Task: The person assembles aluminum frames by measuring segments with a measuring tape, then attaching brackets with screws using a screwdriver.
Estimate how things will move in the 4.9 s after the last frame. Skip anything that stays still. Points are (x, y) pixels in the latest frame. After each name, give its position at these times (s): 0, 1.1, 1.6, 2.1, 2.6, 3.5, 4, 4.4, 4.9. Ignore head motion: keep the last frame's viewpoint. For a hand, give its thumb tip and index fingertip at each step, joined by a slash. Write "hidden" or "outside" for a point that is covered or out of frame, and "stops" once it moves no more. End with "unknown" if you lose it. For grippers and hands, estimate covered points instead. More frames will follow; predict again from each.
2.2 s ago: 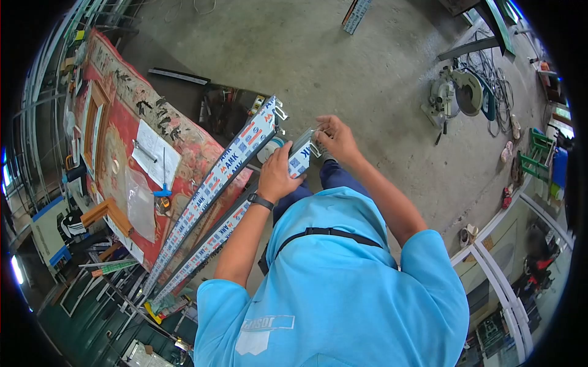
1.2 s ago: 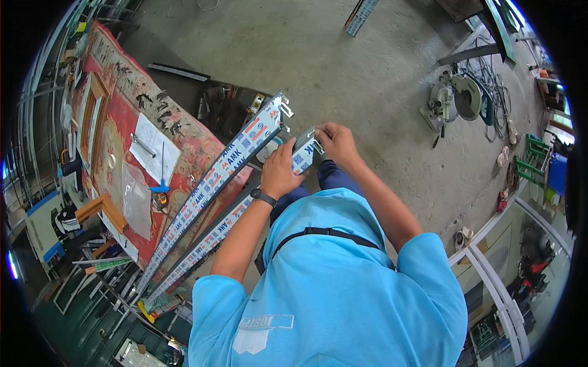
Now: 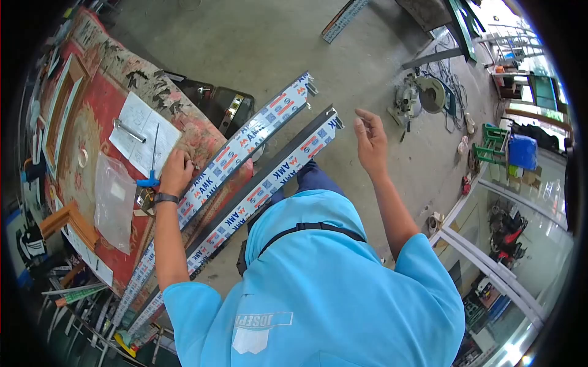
long aluminum profile with printed film: (241, 211) (288, 156) (272, 183) (273, 187) (275, 185) (241, 216) (269, 201) (272, 196) (256, 207)
small metal bracket: hidden (356, 138) (341, 128) (350, 126) (347, 136) (337, 132) (343, 141) (344, 149) (340, 132)
left hand: (188, 161)/(186, 158) (315, 156)/(313, 124) (314, 156)/(310, 123) (316, 156)/(312, 124) (315, 157)/(311, 123) (315, 156)/(314, 125) (334, 146)/(332, 128) (341, 146)/(341, 149) (329, 148)/(326, 118)
right hand: (358, 121)/(358, 112) (364, 139)/(359, 137) (348, 128)/(346, 128) (356, 129)/(351, 126) (356, 133)/(350, 131) (343, 130)/(343, 128) (348, 143)/(346, 137) (349, 144)/(345, 139) (348, 134)/(343, 134)

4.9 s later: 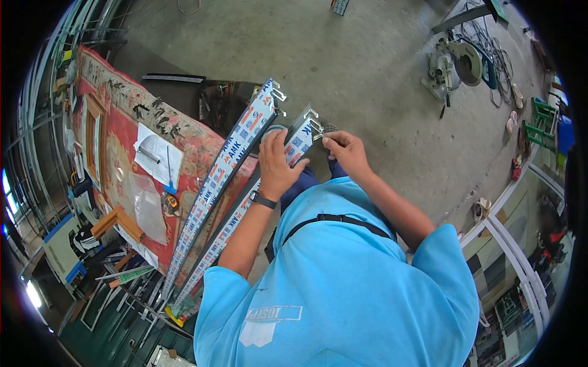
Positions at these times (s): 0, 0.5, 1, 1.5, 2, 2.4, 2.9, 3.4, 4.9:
long aluminum profile with printed film: (231, 222) (231, 222) (231, 222) (230, 221) (225, 221) (231, 223) (217, 262) stops
clear plastic bag of hardware: (149, 208) (149, 208) (149, 208) (149, 208) (149, 208) (149, 208) (149, 208) (149, 208) (141, 226)
right hand: (325, 140)/(324, 138) (322, 140)/(321, 137) (323, 139)/(322, 138) (319, 141)/(318, 141) (320, 147)/(319, 144) (330, 151)/(330, 138) (253, 144)/(250, 139) (193, 188)/(195, 179) (136, 217)/(136, 210)

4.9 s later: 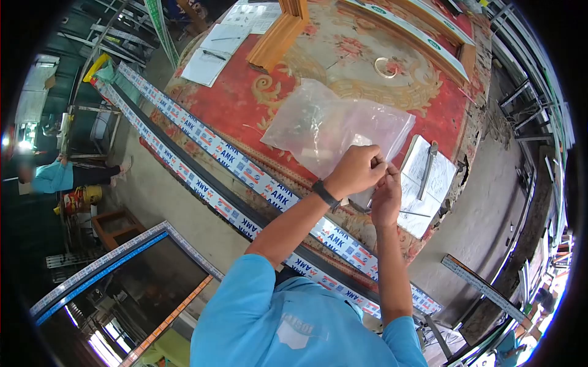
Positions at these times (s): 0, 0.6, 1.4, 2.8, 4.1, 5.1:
clear plastic bag of hardware: (335, 133) (334, 136) (333, 137) (324, 154) (331, 154) (335, 152)
left hand: (384, 165)/(378, 164) (368, 183)/(362, 165) (366, 181)/(362, 177) (356, 220)/(357, 215) (356, 226)/(357, 221) (336, 179)/(337, 175)
right hand: (386, 173)/(386, 162) (385, 170)/(392, 166) (383, 177)/(389, 169) (328, 144)/(324, 126) (344, 168)/(345, 152) (336, 157)/(332, 142)

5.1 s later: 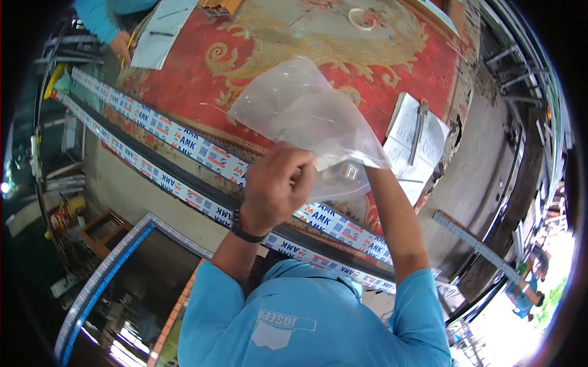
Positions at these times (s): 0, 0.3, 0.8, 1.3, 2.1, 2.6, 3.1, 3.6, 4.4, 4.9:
clear plastic bag of hardware: (308, 124) (309, 114) (316, 114) (317, 117) (317, 103) (315, 100) (311, 100) (313, 104) (322, 136) (320, 133)
handful of small metal brackets: hidden (317, 140) (317, 140) hidden hidden hidden hidden (372, 183) hidden hidden
left hand: (312, 163)/(312, 159) (298, 136)/(295, 134) (319, 135)/(314, 132) (313, 135)/(308, 133) (323, 125)/(317, 122) (319, 118)/(313, 117) (314, 117)/(309, 115) (352, 159)/(354, 158) (353, 218)/(353, 215) (352, 218)/(352, 213)
right hand: (310, 129)/(303, 111) (307, 113)/(304, 100) (325, 112)/(317, 108) (325, 125)/(316, 115) (308, 121)/(305, 111) (319, 100)/(312, 89) (318, 96)/(313, 89) (370, 160)/(360, 170) (309, 131)/(308, 120) (322, 145)/(323, 136)

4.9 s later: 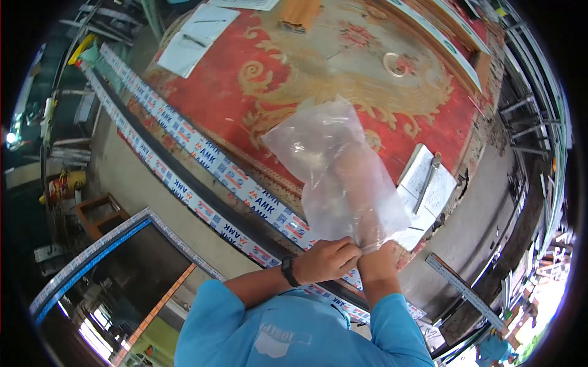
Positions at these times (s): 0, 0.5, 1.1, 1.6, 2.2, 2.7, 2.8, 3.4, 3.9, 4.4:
long aluminum profile with printed film: (244, 186) (244, 186) (244, 186) (244, 186) (244, 186) (380, 307) (379, 307) (399, 321) (403, 329) (393, 313)
clear plastic bag of hardware: (338, 172) (337, 170) (345, 174) (358, 191) stops
left hand: (356, 258)/(357, 255) (368, 253)/(367, 250) (380, 260)/(378, 256) (386, 304)/(398, 303) (403, 335)/(414, 330) (398, 316)/(417, 303) (399, 318)/(414, 302) (413, 325)/(426, 320) (418, 331)/(421, 332) (409, 321)/(423, 314)
right hand: (339, 185)/(341, 176) (347, 187)/(351, 180) (365, 211)/(366, 205) (389, 294)/(385, 291) (406, 342)/(404, 339) (412, 332)/(410, 328) (412, 331)/(411, 326) (412, 330)/(413, 329) (418, 333)/(416, 330) (418, 324)/(412, 322)

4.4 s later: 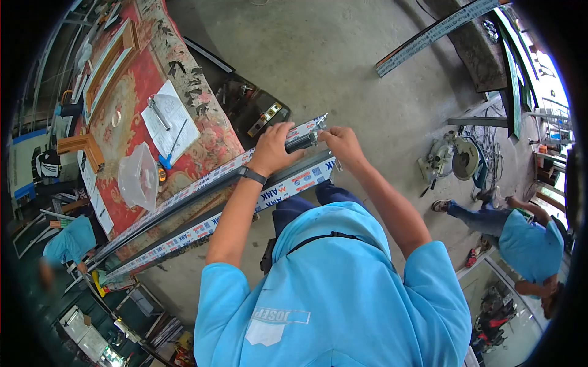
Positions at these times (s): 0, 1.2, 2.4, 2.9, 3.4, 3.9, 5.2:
left hand: (300, 149)/(293, 124) (302, 160)/(301, 125) (300, 160)/(301, 123) (298, 154)/(300, 123) (322, 161)/(320, 149) (353, 193)/(351, 184) (347, 180)/(344, 174)
right hand: (322, 133)/(322, 141) (334, 148)/(336, 153) (322, 143)/(322, 147) (330, 143)/(322, 143) (365, 167)/(346, 158) (362, 170)/(345, 159) (353, 191)/(354, 186)

